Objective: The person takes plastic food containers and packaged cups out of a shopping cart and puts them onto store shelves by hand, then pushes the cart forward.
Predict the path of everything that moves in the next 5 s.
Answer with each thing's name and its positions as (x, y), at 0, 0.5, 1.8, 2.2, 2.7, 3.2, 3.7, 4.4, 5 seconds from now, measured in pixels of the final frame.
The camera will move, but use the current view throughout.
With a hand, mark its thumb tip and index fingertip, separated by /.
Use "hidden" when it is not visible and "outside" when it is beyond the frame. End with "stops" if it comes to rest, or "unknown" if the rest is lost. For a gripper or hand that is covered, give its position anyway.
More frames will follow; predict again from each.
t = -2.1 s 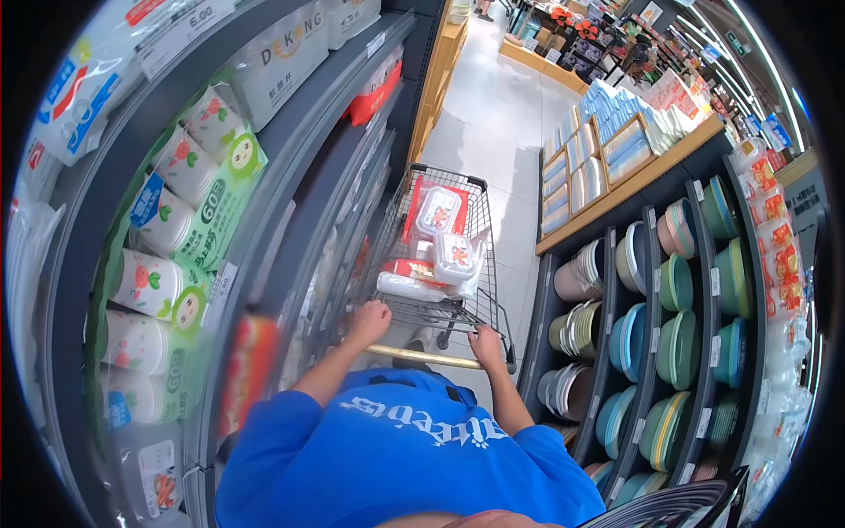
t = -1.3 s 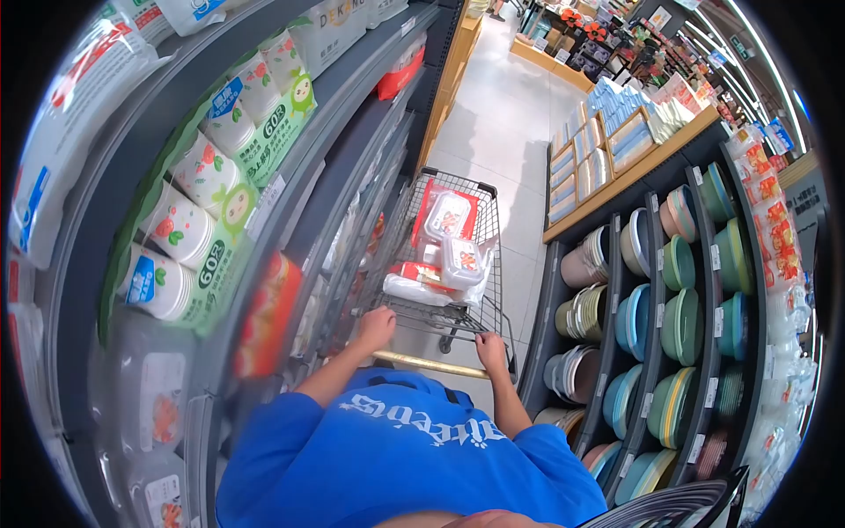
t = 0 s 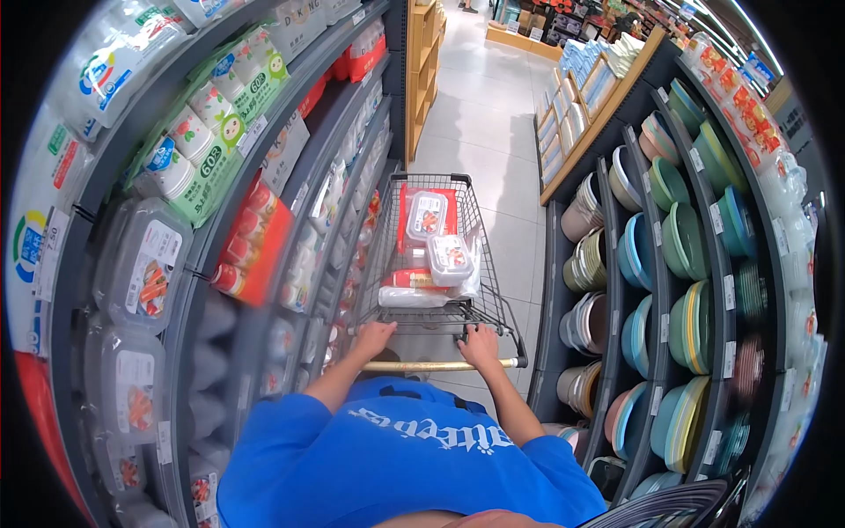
wire shopping cart: (433, 267) (423, 286) (379, 365) (370, 388) (363, 420) (359, 448) (351, 475) (338, 506) (341, 496)
left hand: (395, 325)/(392, 333) (382, 362)/(383, 352) (327, 441)/(323, 419) (324, 456)/(319, 434) (323, 479)/(317, 461) (327, 501)/(321, 487) (326, 525)/(320, 514) outside outside/(299, 522)
right hand: (461, 343)/(470, 328) (449, 352)/(471, 350) (388, 441)/(404, 437) (379, 463)/(390, 452) (378, 488)/(388, 479) (380, 505)/(390, 500) (381, 523)/(389, 520) outside outside

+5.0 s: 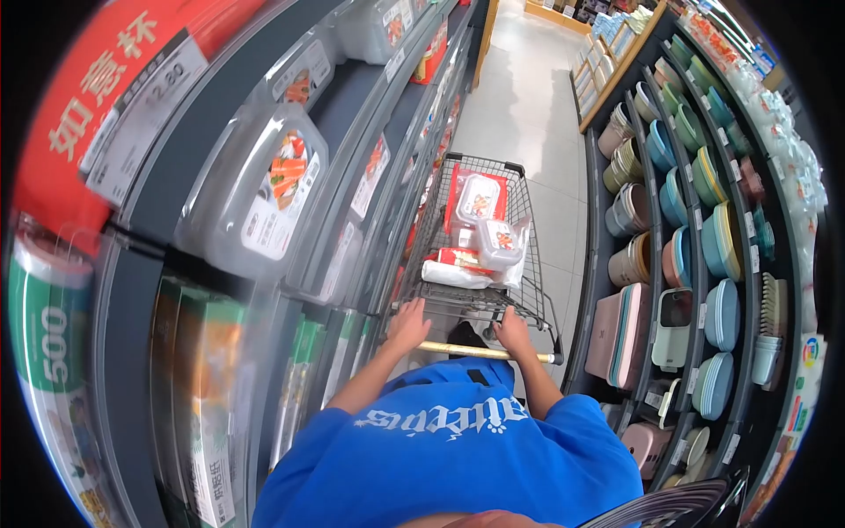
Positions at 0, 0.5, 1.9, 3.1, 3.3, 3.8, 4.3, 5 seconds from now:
wire shopping cart: (481, 248) (488, 206) (477, 189) stops
pack of clear plastic food containers: (499, 243) (499, 243) (485, 164) (395, 101) (329, 87) (304, 100) (300, 102) (287, 108)
left hand: (429, 323)/(420, 300) (439, 277)/(430, 264) (437, 199)/(436, 199) (372, 117)/(328, 87) (314, 102)/(261, 75) (289, 105)/(253, 79) (296, 112)/(268, 67) (276, 109)/(267, 65)
right hand: (495, 324)/(508, 316) (500, 284)/(511, 276) (515, 151)/(510, 153) (462, 62)/(452, 55) (399, 40)/(395, 21) (349, 58)/(355, 28) (340, 90)/(356, 41) (337, 111)/(337, 75)

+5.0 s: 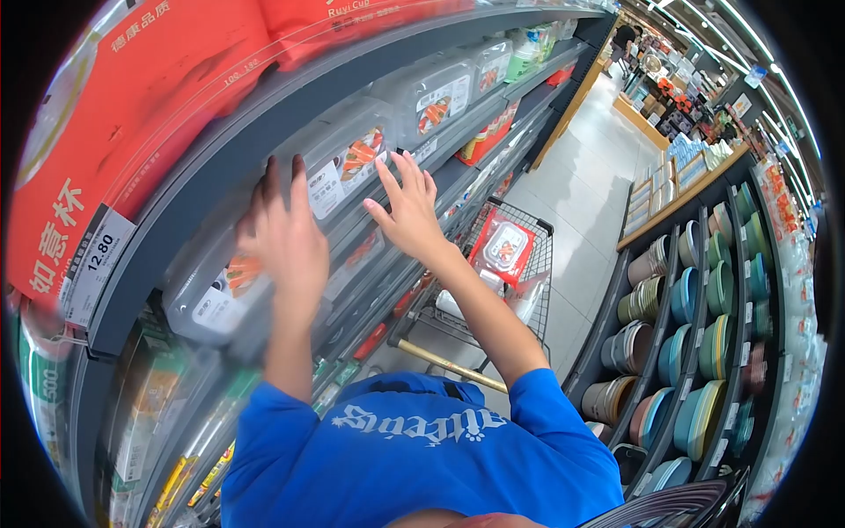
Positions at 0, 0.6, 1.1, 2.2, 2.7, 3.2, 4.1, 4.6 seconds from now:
wire shopping cart: (490, 280) (492, 283) (494, 292) (527, 250) (544, 232) (547, 214) (559, 181) (566, 170)
pack of clear plastic food containers: (333, 156) (413, 102) stops
left hand: (298, 207)/(298, 159) (410, 334)/(417, 303) (407, 350)/(419, 336) (442, 289)/(447, 281) (468, 270)/(472, 261) (476, 248)/(476, 243) (516, 210)/(517, 206) (534, 191)/(536, 183)
right hand: (368, 205)/(383, 162) (451, 361)/(471, 336) (503, 402)/(515, 397) (530, 330)/(542, 315) (573, 310)/(582, 304) (583, 283)/(592, 281) (605, 248)/(606, 251) (613, 228)/(614, 232)

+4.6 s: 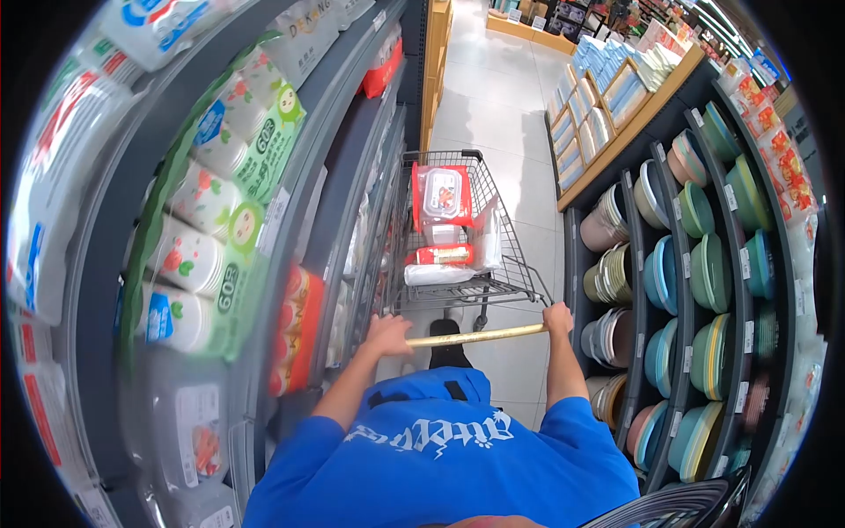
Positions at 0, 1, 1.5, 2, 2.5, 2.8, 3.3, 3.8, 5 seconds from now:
wire shopping cart: (452, 243) (457, 160) (458, 153) (455, 145) (454, 144) (445, 140) (445, 140) (454, 163) (453, 165)
DEKANG bag of clear plastic cups: (487, 238) (487, 238) (487, 238) (484, 171) (499, 136) (506, 114) (445, 100) (362, 1) outside
left hand: (410, 356)/(410, 328) (407, 243)/(406, 227) (406, 234)/(403, 223) (405, 242)/(400, 227) (406, 240)/(402, 226) (418, 178)/(410, 177) (417, 99)/(407, 95) (364, 17)/outside (358, 26)/(329, 16)
right hand: (550, 312)/(552, 312) (532, 226)/(539, 226) (497, 188)/(508, 183) (479, 197)/(496, 194) (504, 155)/(506, 158) (540, 150)/(534, 146) (513, 125)/(511, 119) (535, 219)/(546, 212) (527, 215)/(531, 213)

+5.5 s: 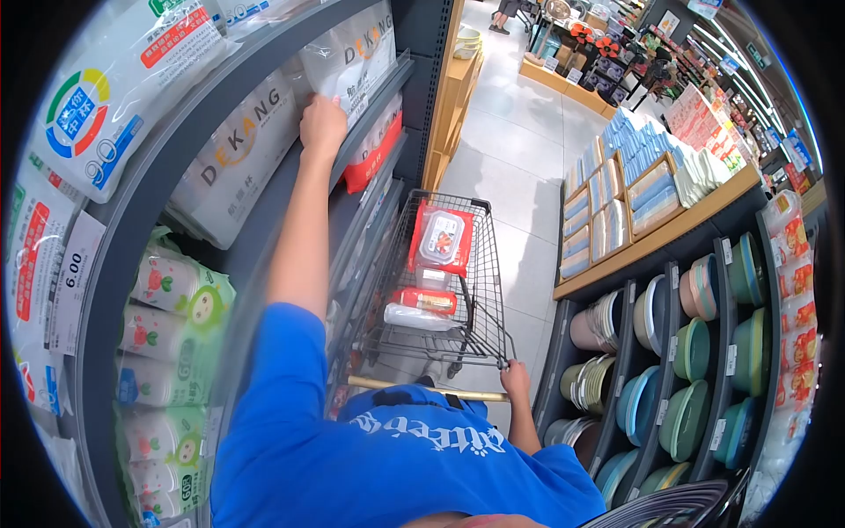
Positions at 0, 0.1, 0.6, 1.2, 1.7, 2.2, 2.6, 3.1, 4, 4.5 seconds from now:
wire shopping cart: (437, 288) (438, 288) (438, 289) (441, 288) (441, 285) (446, 285) (444, 296) (434, 313) (436, 342) (437, 377)
left hand: (338, 99)/(320, 102) (339, 100)/(323, 103) (344, 105)/(321, 103) (415, 336)/(416, 318) (405, 361)/(401, 361) (436, 362)/(426, 362) (418, 368)/(416, 366) (379, 409)/(378, 401) (364, 428)/(364, 415) (368, 465)/(368, 455)
right hand: (505, 370)/(509, 364) (504, 370)/(509, 365) (506, 370)/(510, 363) (509, 367)/(509, 361) (502, 372)/(501, 353) (502, 364)/(508, 343) (475, 379)/(486, 356) (461, 405)/(463, 402) (444, 447)/(459, 424) (451, 479)/(463, 461)

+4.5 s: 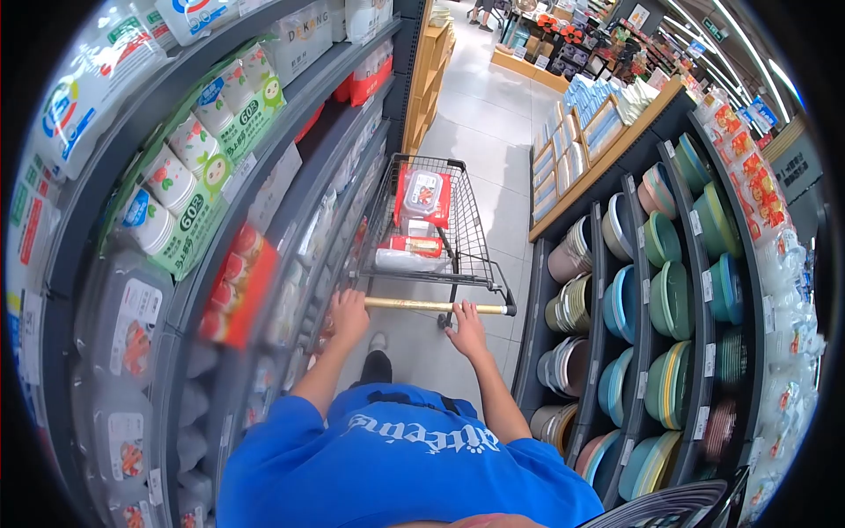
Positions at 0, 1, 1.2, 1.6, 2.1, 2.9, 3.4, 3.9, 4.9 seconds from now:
wire shopping cart: (425, 230) (429, 306) (419, 318) (393, 353) (369, 385) (357, 432) (343, 469) (330, 493) (318, 527)
left hand: (362, 308)/(363, 296) (399, 421)/(399, 405) (386, 434)/(389, 415) (348, 449)/(348, 432) (313, 472)/(320, 449) (311, 476)/(310, 482) (301, 500)/(303, 507) (296, 522)/(296, 525) outside
right hand: (447, 330)/(456, 304) (447, 413)/(438, 398) (417, 427)/(407, 413) (373, 443)/(369, 429) (435, 481)/(432, 471) (412, 522)/(411, 510) outside outside outside

